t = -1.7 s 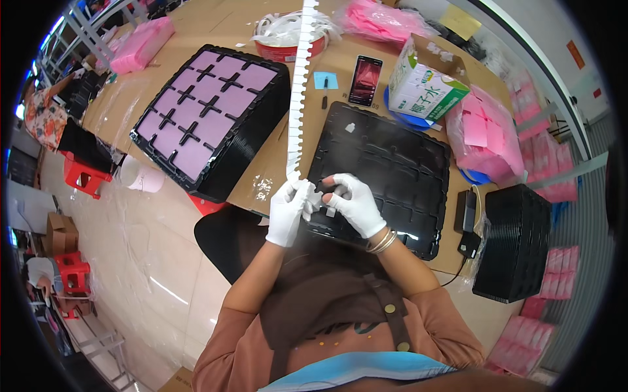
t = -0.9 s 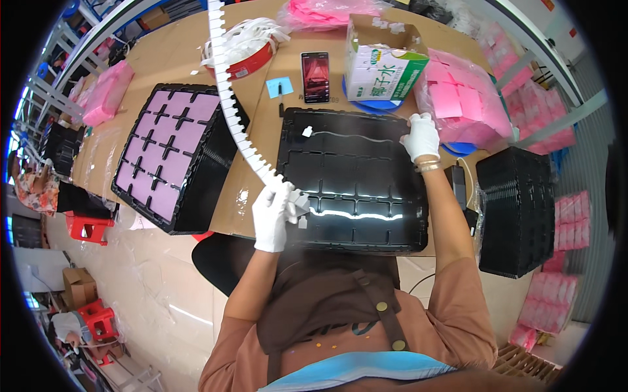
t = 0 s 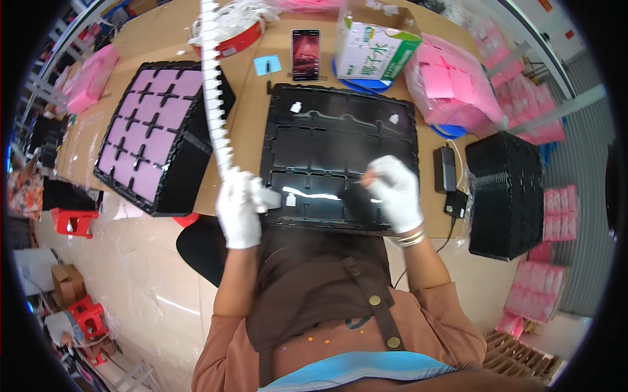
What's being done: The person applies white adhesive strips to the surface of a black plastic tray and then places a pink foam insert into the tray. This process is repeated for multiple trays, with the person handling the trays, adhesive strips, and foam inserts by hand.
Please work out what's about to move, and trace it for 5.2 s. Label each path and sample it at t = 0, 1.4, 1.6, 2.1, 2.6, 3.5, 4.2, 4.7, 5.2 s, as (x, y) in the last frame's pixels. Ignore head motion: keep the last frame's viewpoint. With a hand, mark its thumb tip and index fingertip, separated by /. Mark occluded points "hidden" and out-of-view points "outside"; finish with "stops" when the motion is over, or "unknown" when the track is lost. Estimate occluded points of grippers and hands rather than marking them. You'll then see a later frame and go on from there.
long white strip of adhesive tabs: (213, 98) (204, 91) (208, 88) (210, 90) (214, 85) (209, 111) (214, 122) stops
left hand: (239, 175)/(246, 172) (237, 181)/(242, 181) (239, 179)/(243, 179) (241, 184)/(244, 181) (248, 188)/(251, 184) (246, 189)/(249, 184) (245, 193)/(248, 187) stops
right hand: (368, 180)/(371, 180) (399, 121)/(401, 122) (402, 120)/(404, 120) (407, 118)/(405, 119) (306, 107)/(307, 107) (308, 174)/(305, 175) (304, 189)/(303, 190) (303, 196)/(303, 196) (306, 200)/(306, 203)

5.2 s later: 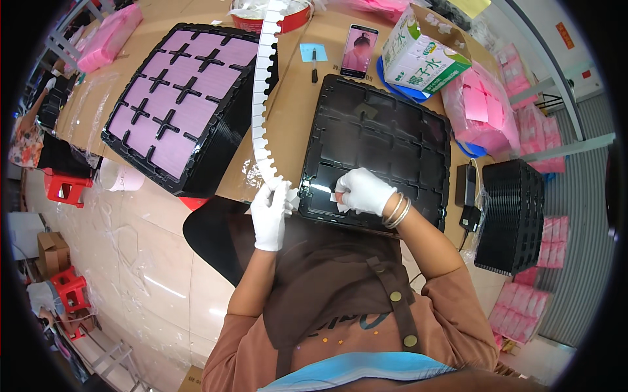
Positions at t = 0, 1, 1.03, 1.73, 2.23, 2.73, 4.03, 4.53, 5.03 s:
long white strip of adhesive tabs: (259, 103) (255, 105) (255, 105) (255, 101) (300, 87) (315, 27) (340, 31) stops
pink foam insert: hidden hidden hidden hidden hidden hidden (479, 107) (392, 152) (386, 160)
small white adhesive tab: (335, 197) (337, 197) (337, 197) (335, 195) (348, 184) hidden hidden hidden hidden
left hand: (283, 183)/(287, 181) (278, 183)/(283, 181) (278, 183)/(283, 181) (277, 183)/(279, 179) (281, 197)/(266, 181) (288, 196)/(284, 182) (454, 109)/(452, 112) (336, 166)/(327, 170) (324, 177)/(311, 150)
right hand: (345, 198)/(344, 201) (342, 193)/(344, 193) (342, 194)/(344, 194) (338, 190)/(339, 188) (354, 178)/(355, 179) (462, 34)/(462, 29) (494, 155)/(484, 144) (434, 174)/(434, 165) (433, 187)/(439, 174)

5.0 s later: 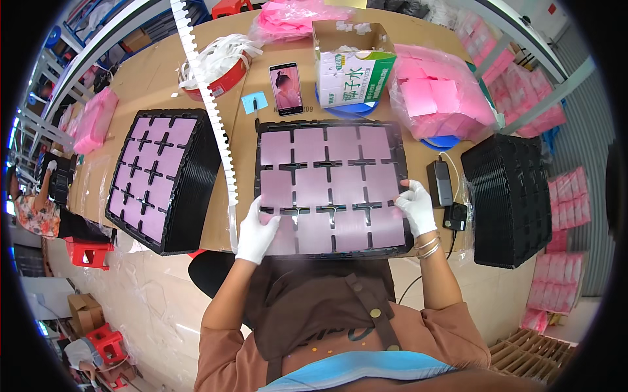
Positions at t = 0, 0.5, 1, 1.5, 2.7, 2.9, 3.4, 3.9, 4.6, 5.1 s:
long white strip of adhesive tabs: (214, 116) (214, 116) (214, 116) (214, 116) (214, 116) (214, 116) (194, 145) (163, 179) (158, 180) (153, 177)
black plastic tray: (333, 188) (333, 188) (333, 188) (333, 188) (145, 179) (157, 174) (157, 178) (150, 177) stops
pink foam insert: (331, 188) (335, 187) (334, 184) (334, 186) (145, 176) (157, 172) (156, 177) (150, 175) stops
left hand: (278, 218)/(263, 196) (259, 212)/(244, 194) (307, 166)/(288, 141) (304, 240)/(294, 200) (131, 249)/(123, 245) (143, 238)/(138, 235) (151, 237)/(141, 238) (238, 218)/(240, 217) (228, 205)/(233, 205) (229, 207)/(234, 206)
right hand: (397, 198)/(402, 183) (410, 198)/(415, 186) (385, 132)/(383, 127) (384, 187)/(381, 190) (319, 185)/(310, 180) (253, 167)/(254, 152) (233, 171)/(235, 171) (242, 201)/(241, 195) (268, 216)/(265, 211) (285, 145)/(289, 132)

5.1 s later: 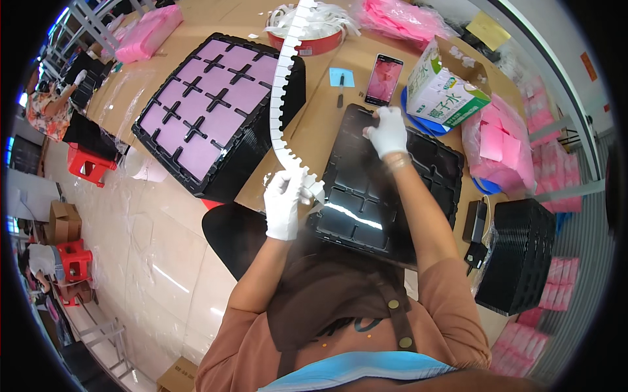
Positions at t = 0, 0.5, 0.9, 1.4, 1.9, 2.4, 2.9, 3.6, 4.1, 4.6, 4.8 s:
long white strip of adhesive tabs: (277, 106) (310, 113) (279, 117) (316, 107) (315, 95) (324, 102) (315, 106) (292, 89) (300, 86) (289, 86) (289, 88)
left hand: (300, 172)/(304, 172) (321, 170)/(326, 170) (301, 175)/(306, 177) (332, 167)/(338, 171) (332, 157)/(336, 163) (344, 176)/(346, 178) (332, 174)/(335, 177) (306, 170)/(310, 171) (304, 172)/(307, 173) (298, 174)/(301, 177) (299, 175)/(302, 178)
right hand: (365, 132)/(374, 121) (348, 200)/(349, 197) (344, 207)/(345, 198) (356, 198)/(357, 194) (444, 164)/(447, 162) (357, 190)/(357, 184) (377, 208)/(381, 205) (433, 235)/(434, 236) (451, 175)/(450, 174) (445, 167)/(447, 166) (447, 163)/(449, 163)

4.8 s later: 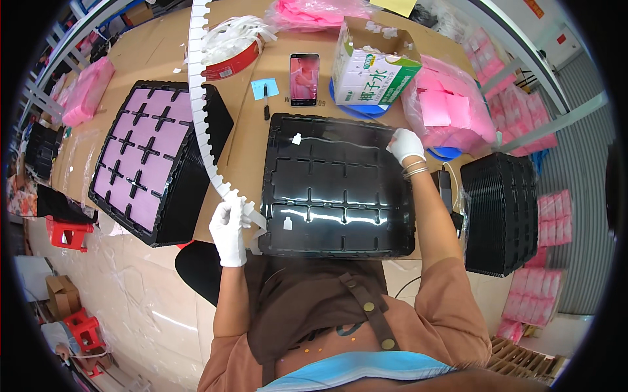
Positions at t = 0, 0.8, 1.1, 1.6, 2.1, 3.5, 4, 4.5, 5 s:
long white strip of adhesive tabs: (200, 122) (192, 130) (199, 128) (196, 135) (176, 132) (167, 183) (171, 182) (175, 144) (175, 166)
left hand: (236, 201)/(241, 202) (241, 212)/(244, 214) (246, 207)/(252, 210) (248, 209)/(252, 209) (246, 210)/(249, 209) (238, 214)/(242, 215) (237, 214)/(242, 216) (240, 212)/(244, 213) (228, 216)/(232, 217)
right hand: (394, 142)/(396, 140) (392, 140)/(391, 142) (393, 147)/(392, 148) (352, 139)/(350, 141) (307, 135)/(307, 134) (299, 217)/(297, 217) (299, 225)/(300, 223) (294, 223)/(295, 221) (360, 74)/(361, 72)

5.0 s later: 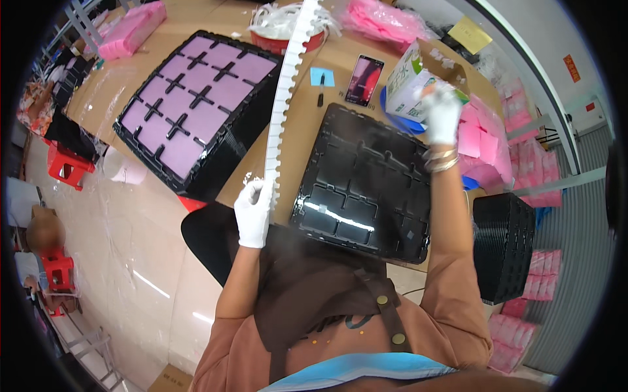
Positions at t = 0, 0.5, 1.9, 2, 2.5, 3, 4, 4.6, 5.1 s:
long white strip of adhesive tabs: (279, 110) (296, 89) (384, 80) stops
pink foam insert: hidden hidden (492, 147) (491, 146) (407, 156) (389, 182) (382, 188) (383, 187) (375, 187)
left hand: (270, 184)/(273, 187) (263, 184)/(264, 183) (479, 144)/(472, 143) (472, 142)/(470, 140) (348, 171)/(347, 158) (342, 198)/(337, 165) (318, 214)/(307, 181) (309, 205)/(295, 177) (370, 159)/(361, 132)
right hand: (427, 94)/(429, 93) (480, 117)/(481, 116) (470, 177)/(468, 177) (475, 184)/(457, 177) (446, 191)/(440, 188) (426, 228)/(426, 224) (418, 246)/(419, 240) (424, 245)/(424, 242) (426, 156)/(424, 154)

